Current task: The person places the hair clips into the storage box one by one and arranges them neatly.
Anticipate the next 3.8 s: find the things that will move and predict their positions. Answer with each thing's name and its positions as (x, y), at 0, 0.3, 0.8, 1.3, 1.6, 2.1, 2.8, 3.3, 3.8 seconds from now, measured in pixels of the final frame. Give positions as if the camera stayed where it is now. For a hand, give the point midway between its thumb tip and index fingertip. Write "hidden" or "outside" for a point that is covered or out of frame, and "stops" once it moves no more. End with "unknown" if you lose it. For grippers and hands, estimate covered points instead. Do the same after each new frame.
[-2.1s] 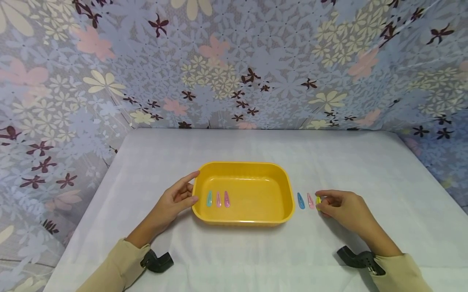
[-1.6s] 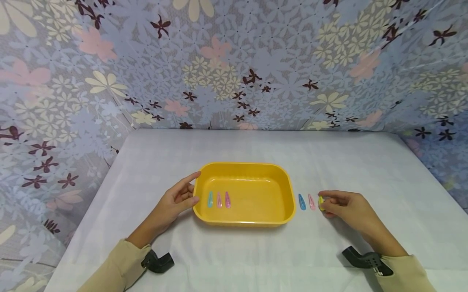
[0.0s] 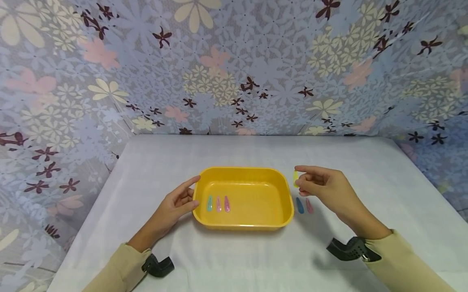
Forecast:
yellow hair clip: (296, 178) (283, 179) (258, 187) (236, 197) (235, 201) stops
right hand: (301, 175) (287, 177) (262, 186) (240, 195) (239, 198) (238, 200) (239, 202) (245, 184) (285, 169)

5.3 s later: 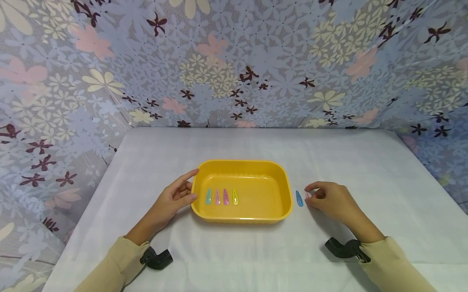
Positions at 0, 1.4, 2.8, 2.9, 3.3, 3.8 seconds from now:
right hand: (310, 195) (311, 198) (313, 194) (313, 193) (312, 191) (314, 184)

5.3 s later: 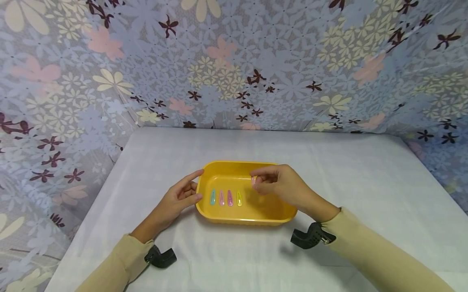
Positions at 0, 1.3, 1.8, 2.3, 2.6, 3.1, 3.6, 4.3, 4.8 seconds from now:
light pink hair clip: (254, 182) (245, 196) stops
right hand: (258, 181) (249, 196) (251, 197) (265, 168) (295, 163) (314, 186) (314, 195) (309, 195) (306, 197)

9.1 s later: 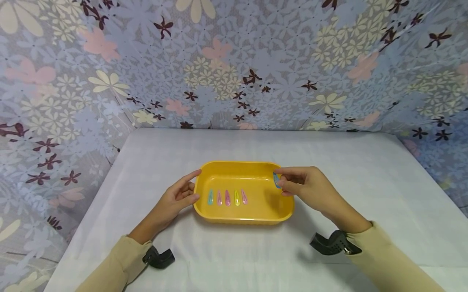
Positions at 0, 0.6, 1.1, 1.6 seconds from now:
dark blue hair clip: (276, 180) (255, 185) (252, 192) hidden
right hand: (281, 178) (261, 184) (255, 190) unknown

